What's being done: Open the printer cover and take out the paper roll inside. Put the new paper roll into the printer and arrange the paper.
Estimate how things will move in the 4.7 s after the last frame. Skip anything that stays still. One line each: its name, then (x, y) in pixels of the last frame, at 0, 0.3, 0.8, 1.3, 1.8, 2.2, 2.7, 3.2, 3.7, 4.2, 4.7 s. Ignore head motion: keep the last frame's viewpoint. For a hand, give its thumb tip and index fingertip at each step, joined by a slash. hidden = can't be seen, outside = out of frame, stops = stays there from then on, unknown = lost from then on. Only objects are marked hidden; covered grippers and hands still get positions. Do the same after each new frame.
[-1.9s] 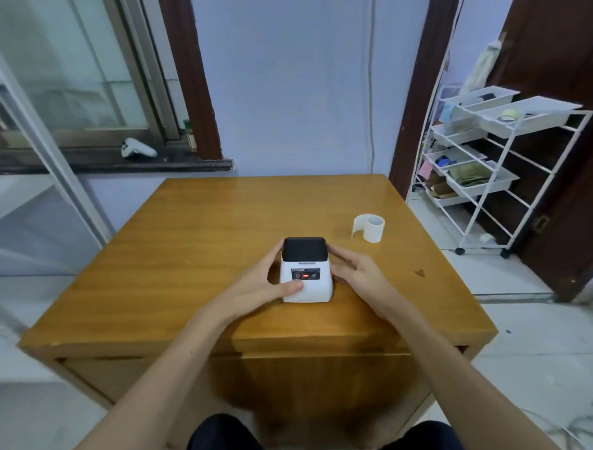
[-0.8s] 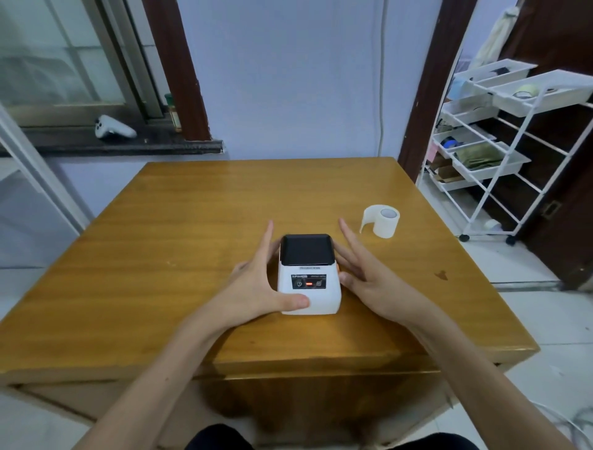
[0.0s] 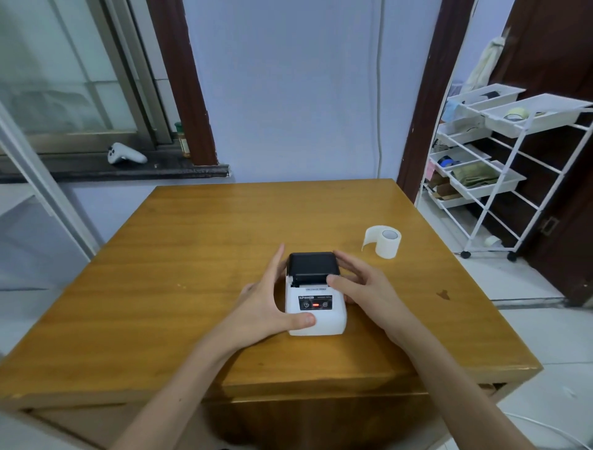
thin white paper roll: hidden (312, 281) (312, 281) (312, 281) (306, 281) (307, 274) (322, 258) (371, 266) (396, 268) (403, 269) (403, 269)
thick white paper roll: (386, 242) (386, 242) (386, 242) (386, 242) (386, 242) (386, 242) (386, 242) (386, 242) (386, 242) (384, 239) (367, 243)
left hand: (319, 319)/(284, 239) (318, 315)/(285, 239) (319, 314)/(293, 240) (319, 313)/(290, 240) (317, 313)/(289, 240) (317, 313)/(291, 241) (302, 283)/(291, 242) (302, 280)/(293, 242) (300, 279)/(294, 243) (298, 276)/(291, 240) (290, 271)/(275, 240)
right hand: (326, 277)/(330, 246) (326, 243)/(322, 241) (322, 218)/(317, 246) (318, 261)/(310, 260) (304, 287)/(300, 282) (303, 279)/(308, 284) (320, 255)/(313, 259) (365, 260)/(362, 256) (382, 267)/(390, 258) (373, 245)/(388, 231) (358, 249)/(358, 232)

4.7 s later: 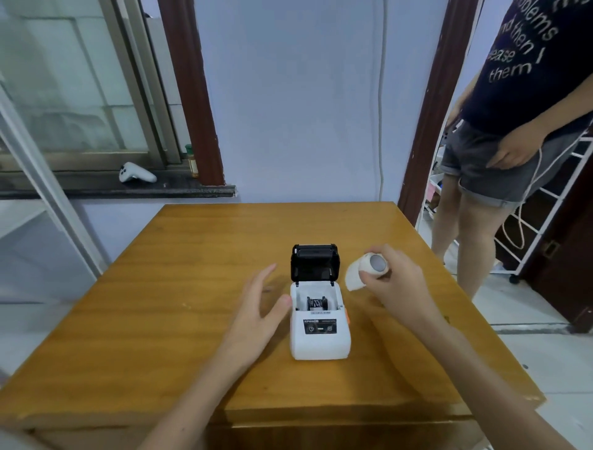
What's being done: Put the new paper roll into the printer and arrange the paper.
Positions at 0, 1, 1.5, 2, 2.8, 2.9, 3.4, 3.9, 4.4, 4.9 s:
thick white paper roll: (371, 268) (327, 283) (346, 280) (336, 277) (321, 284) (318, 286) (323, 280) (321, 286) (323, 291) (319, 291)
left hand: (295, 295)/(282, 264) (323, 295)/(331, 263) (313, 292)/(321, 286) (327, 292)/(334, 284) (324, 297)/(333, 263) (323, 299)/(328, 262) (304, 299)/(320, 268) (311, 296)/(318, 273) (315, 297)/(323, 277) (307, 298)/(315, 278)
right hand: (362, 273)/(361, 257) (326, 268)/(314, 280) (345, 268)/(331, 276) (335, 258)/(315, 270) (321, 273)/(314, 272) (322, 283)/(317, 270) (326, 273)/(319, 276) (323, 275)/(318, 282) (323, 284)/(315, 282) (329, 286)/(307, 283)

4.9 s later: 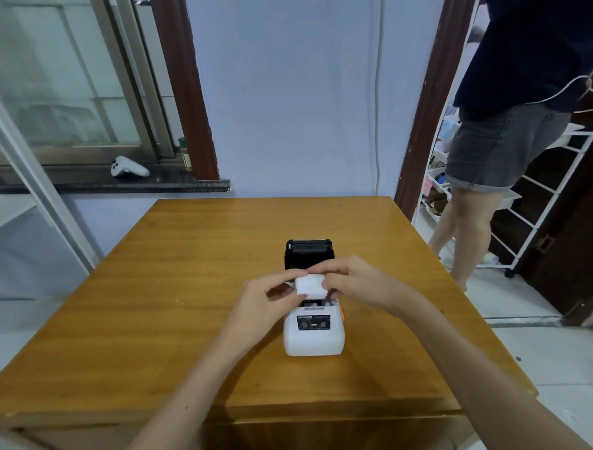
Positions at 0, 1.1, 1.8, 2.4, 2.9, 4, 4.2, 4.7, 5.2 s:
thick white paper roll: (311, 287) (313, 293) (313, 292) (313, 289) (318, 293) (311, 298) stops
left hand: (300, 294)/(308, 273) (305, 294)/(303, 261) (301, 299)/(301, 276) (301, 307)/(305, 295) (305, 311)/(301, 299) (304, 312)/(299, 299) (304, 312)/(299, 298) (303, 311)/(298, 296) (302, 310)/(300, 291)
right hand: (323, 281)/(300, 278) (293, 281)/(308, 281) (294, 278)/(306, 280) (297, 274)/(306, 281) (300, 277)/(313, 280) (321, 299)/(302, 290) (319, 297)/(304, 287) (329, 293)/(304, 287) (318, 296)/(304, 289)

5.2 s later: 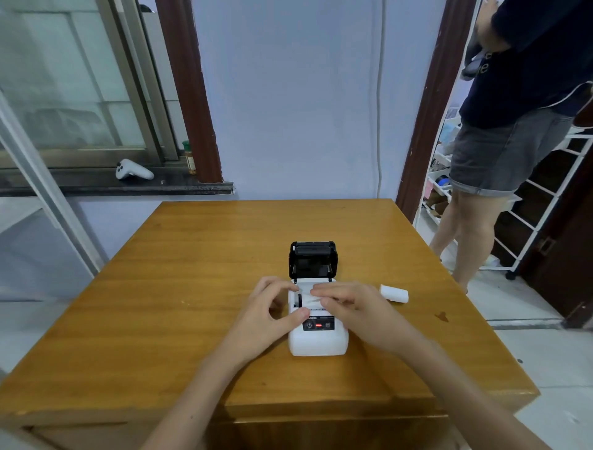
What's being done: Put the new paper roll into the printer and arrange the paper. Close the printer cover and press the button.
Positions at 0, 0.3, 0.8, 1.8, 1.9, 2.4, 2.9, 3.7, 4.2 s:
left hand: (307, 311)/(304, 292) (309, 314)/(311, 287) (306, 304)/(310, 286) (308, 307)/(287, 259) (302, 296)/(297, 264) (294, 283)/(291, 259) (310, 310)/(304, 271) (324, 352)/(314, 275) (323, 352)/(314, 278)
right hand: (322, 297)/(308, 290) (320, 306)/(307, 294) (321, 309)/(304, 302) (317, 283)/(307, 278) (319, 280)/(308, 278) (327, 281)/(319, 268) (324, 288)/(315, 272) (320, 288)/(313, 277) (320, 291)/(312, 278)

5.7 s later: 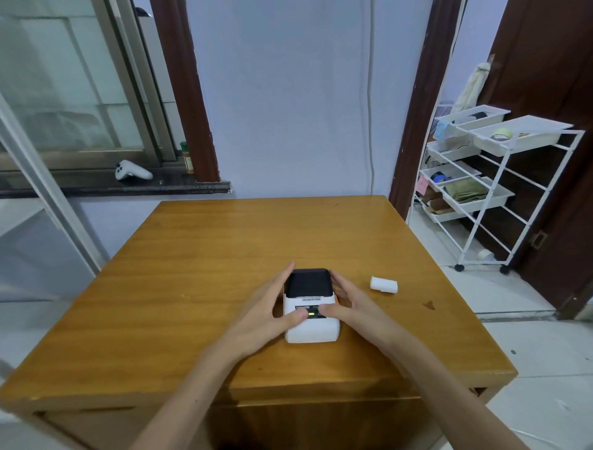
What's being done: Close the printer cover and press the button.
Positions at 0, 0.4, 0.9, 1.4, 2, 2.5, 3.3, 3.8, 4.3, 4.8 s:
left hand: (310, 311)/(297, 261) (296, 293)/(292, 259) (296, 290)/(292, 258) (309, 318)/(289, 263) (276, 287)/(272, 264) (273, 285)/(272, 264) stops
right hand: (319, 309)/(324, 269) (315, 311)/(325, 267) (317, 306)/(322, 274) (342, 278)/(338, 262) (356, 275)/(343, 264) (353, 277)/(340, 263) stops

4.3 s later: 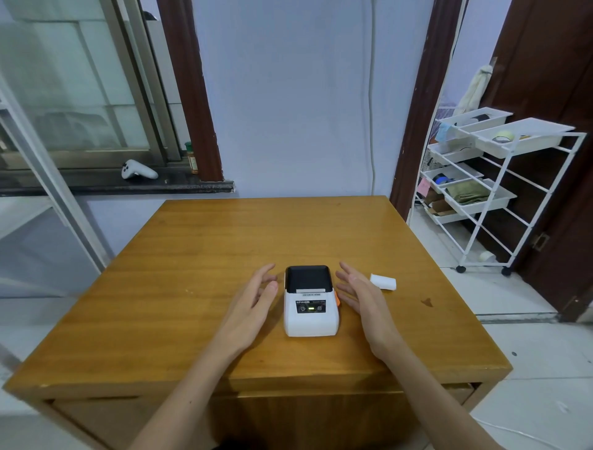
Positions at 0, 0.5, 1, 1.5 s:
left hand: (275, 280)/(275, 261) (273, 279)/(275, 261) (275, 280)/(276, 262) (242, 273)/(254, 269)
right hand: (350, 274)/(339, 259) (349, 274)/(339, 259) (342, 279)/(337, 261) (356, 281)/(345, 272)

